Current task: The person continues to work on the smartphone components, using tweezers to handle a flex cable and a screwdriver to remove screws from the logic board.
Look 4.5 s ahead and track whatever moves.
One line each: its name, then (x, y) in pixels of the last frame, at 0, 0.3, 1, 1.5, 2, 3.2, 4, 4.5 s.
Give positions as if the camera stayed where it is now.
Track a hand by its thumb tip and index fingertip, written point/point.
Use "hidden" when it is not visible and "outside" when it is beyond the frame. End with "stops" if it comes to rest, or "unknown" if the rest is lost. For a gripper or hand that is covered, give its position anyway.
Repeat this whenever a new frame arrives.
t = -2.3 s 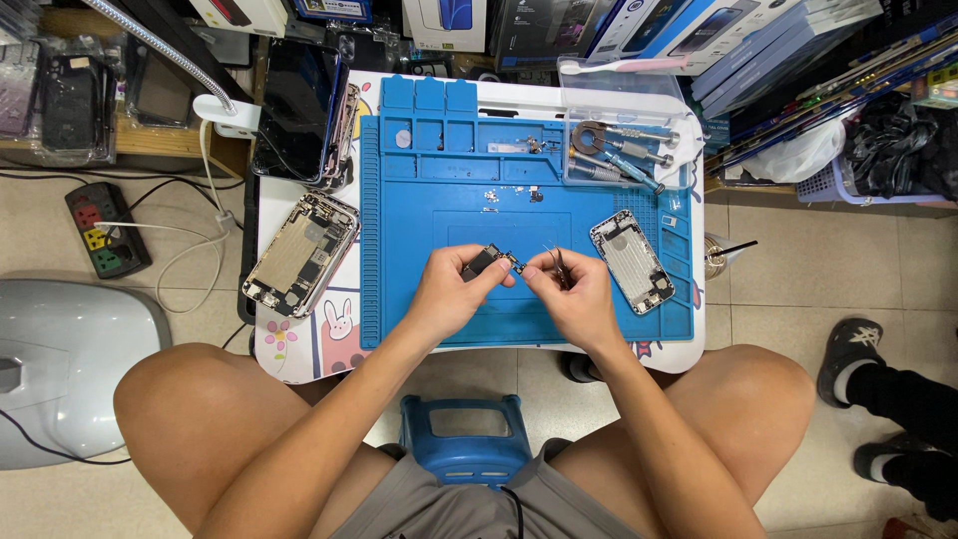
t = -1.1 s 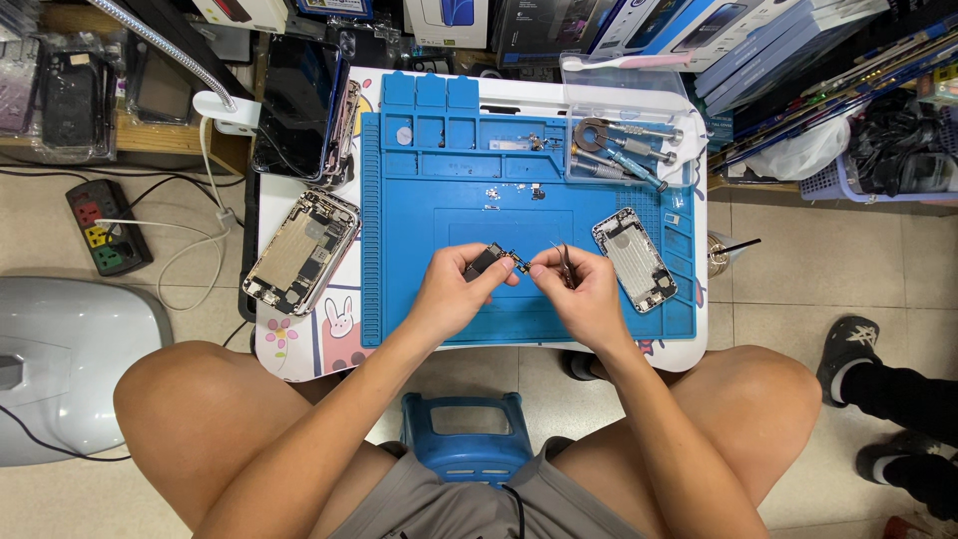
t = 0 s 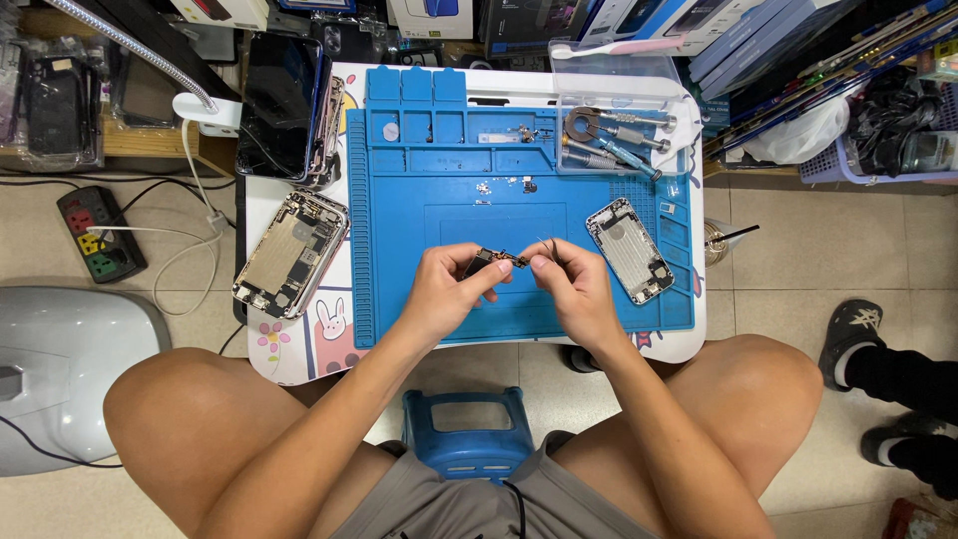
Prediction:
black phone logic board: (486, 260) (486, 262) (486, 278) (488, 279) (490, 283) (502, 265) (496, 264) (492, 286)
metal tweezers: (557, 259) (558, 265) (565, 281) (567, 281) (566, 283) (583, 257) (577, 261) (562, 272)
left hand: (509, 266)/(508, 270) (512, 266)/(515, 263) (514, 278)/(516, 273) (513, 281)/(518, 277) (511, 283)/(521, 280) (515, 274)/(519, 265) (510, 271)/(512, 251) (513, 285)/(515, 274)
right hand: (531, 256)/(520, 264) (526, 263)/(519, 268) (527, 267)/(522, 274) (526, 275)/(525, 275) (528, 280)/(529, 284) (546, 255)/(547, 253) (543, 253)/(537, 264) (530, 264)/(524, 280)

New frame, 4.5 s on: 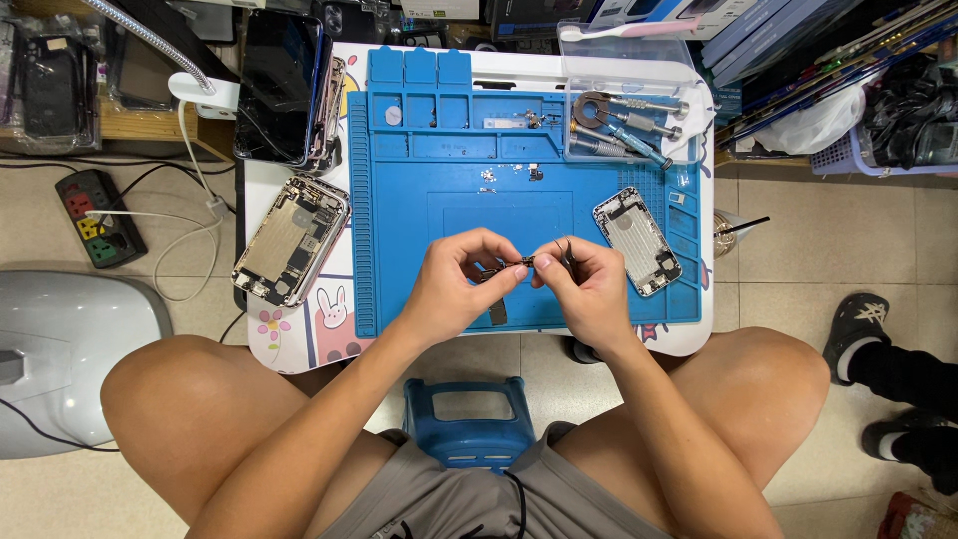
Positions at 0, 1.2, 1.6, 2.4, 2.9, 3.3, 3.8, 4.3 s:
black phone logic board: (497, 275) (500, 278) (504, 259) (506, 249) (506, 255) (500, 248) (507, 256) (509, 261)
metal tweezers: (569, 262) (561, 268) (569, 272) (568, 285) (565, 282) (559, 242) (574, 271) (574, 275)
left hand: (519, 274)/(521, 264) (501, 242)/(504, 241) (500, 232)/(507, 218) (514, 259)/(516, 249) (512, 253)/(511, 247) (505, 248)/(503, 235) (519, 261)/(519, 245) (521, 265)/(525, 250)
right hand: (536, 254)/(530, 270) (524, 263)/(520, 263) (531, 262)/(528, 275) (525, 262)/(524, 272) (520, 264)/(516, 263) (555, 249)/(551, 227) (541, 259)/(530, 255) (537, 264)/(526, 264)

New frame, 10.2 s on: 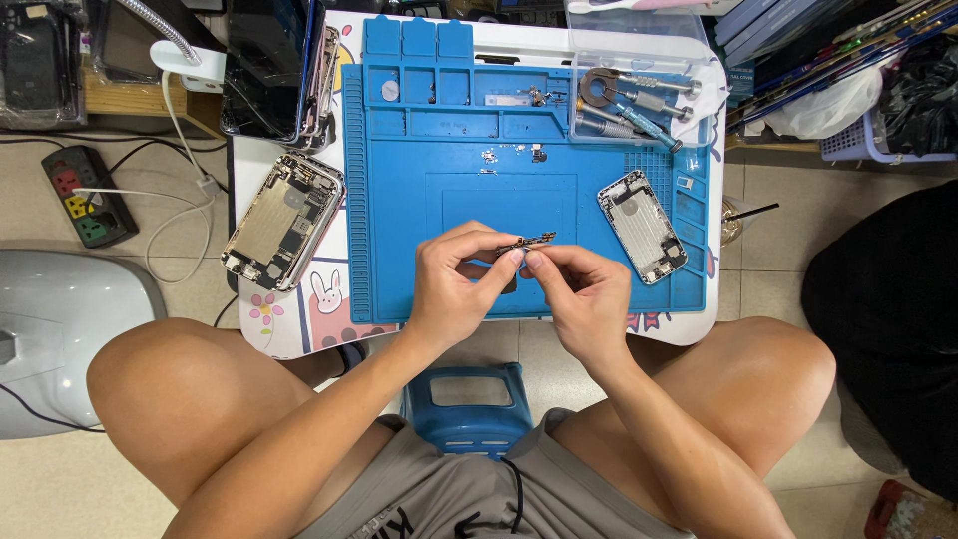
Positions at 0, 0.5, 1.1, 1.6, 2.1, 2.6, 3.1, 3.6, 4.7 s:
black phone logic board: (515, 249) (518, 246) (520, 240) (474, 238) (436, 233) (423, 241) (442, 240) (465, 238) (504, 234)
metal tweezers: (569, 275) (569, 275) (576, 269) (583, 271) (701, 234) (676, 229) hidden hidden (611, 216)
empty silver phone housing: (642, 228) (642, 228) (642, 228) (642, 228) (670, 224) (657, 220) (563, 244) (535, 252) (532, 256)
left hand: (520, 253)/(524, 240) (520, 252)/(527, 241) (525, 245)/(530, 231) (475, 222)/(474, 204) (425, 216)/(423, 203) (408, 224)/(414, 222) (431, 219)/(435, 215) (454, 215)/(461, 212) (498, 207)/(499, 201)
right hand: (532, 253)/(525, 251) (531, 252)/(523, 252) (539, 246)/(532, 244) (575, 269)/(569, 259) (655, 264)/(693, 228) (654, 257)/(680, 231) (562, 279)/(592, 229) (520, 281)/(556, 240) (606, 221)/(606, 206)

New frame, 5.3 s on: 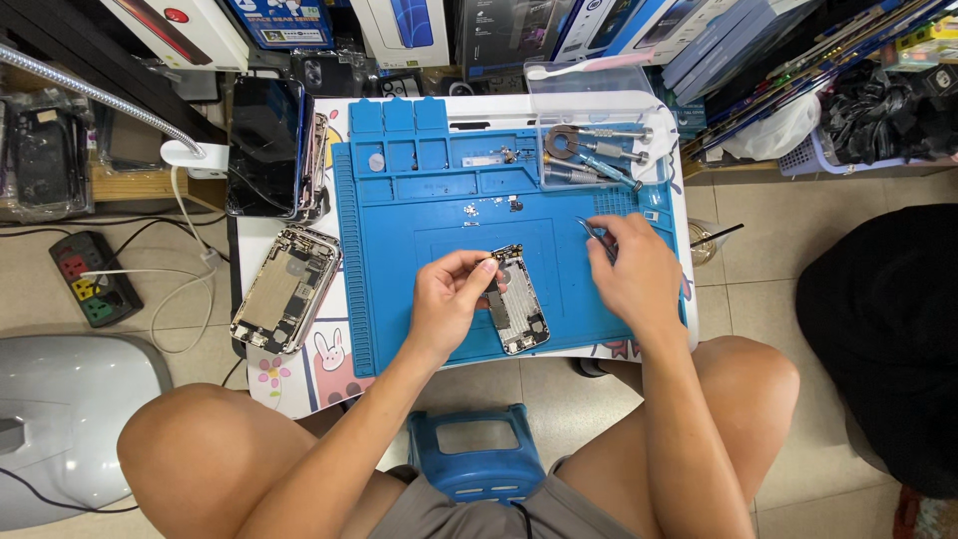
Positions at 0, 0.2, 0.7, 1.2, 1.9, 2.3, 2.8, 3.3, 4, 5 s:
black phone logic board: (495, 290) (495, 296) (494, 287) (500, 266) (494, 271) (495, 274) (497, 280) stops
metal tweezers: (599, 240) (595, 249) (555, 260) (529, 297) (528, 308) hidden hidden hidden hidden hidden
left hand: (498, 263)/(500, 259) (496, 267)/(499, 262) (487, 259)/(491, 253) (493, 264)/(500, 260) (490, 277)/(494, 266) (491, 279)/(495, 272) (493, 283)/(498, 278) stops
right hand: (596, 241)/(593, 224) (595, 257)/(595, 237) (556, 268)/(544, 260) (496, 292)/(497, 280) (496, 292)/(488, 288) (492, 295)/(487, 291) stops

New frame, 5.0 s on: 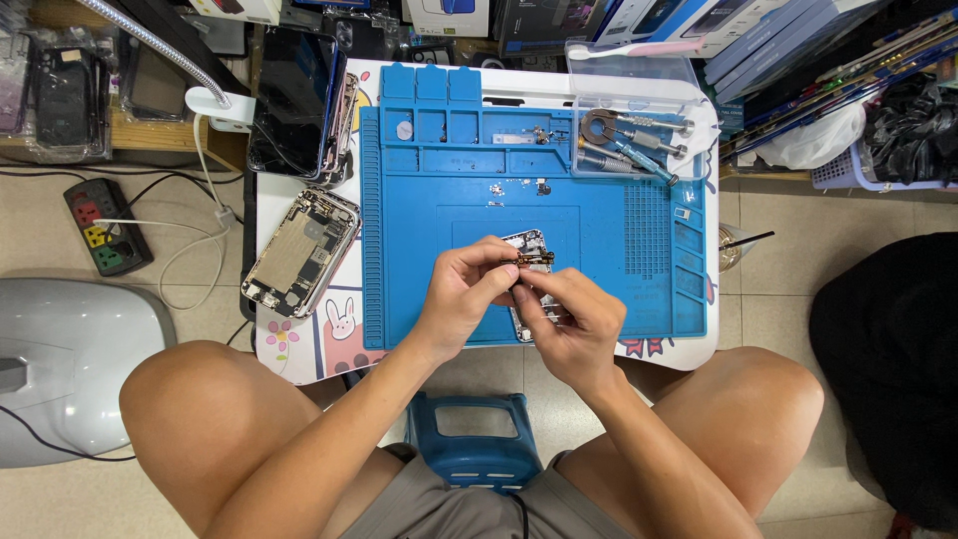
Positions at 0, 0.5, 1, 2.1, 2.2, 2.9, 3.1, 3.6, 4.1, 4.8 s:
black phone logic board: (525, 262) (526, 262) (525, 263) (524, 263) (525, 261) (526, 263) (524, 265) (529, 280) (512, 280) (495, 261)
metal tweezers: hidden hidden hidden hidden hidden hidden hidden (558, 303) (650, 244) (666, 269)
left hand: (518, 267)/(527, 261) (518, 265)/(526, 260) (517, 266)/(525, 263) (517, 268)/(526, 262) (516, 266)/(525, 262) (518, 268)/(530, 261) (517, 269)/(528, 265) (522, 270)/(532, 267) (514, 260)/(517, 249) (486, 246)/(491, 238)
right hand: (518, 282)/(515, 277) (521, 281)/(516, 277) (521, 281)/(516, 277) (523, 284)/(517, 279) (521, 282)/(516, 279) (522, 283)/(517, 278) (521, 285)/(518, 279) (532, 293)/(533, 279) (649, 247)/(646, 236) (506, 291)/(502, 296)

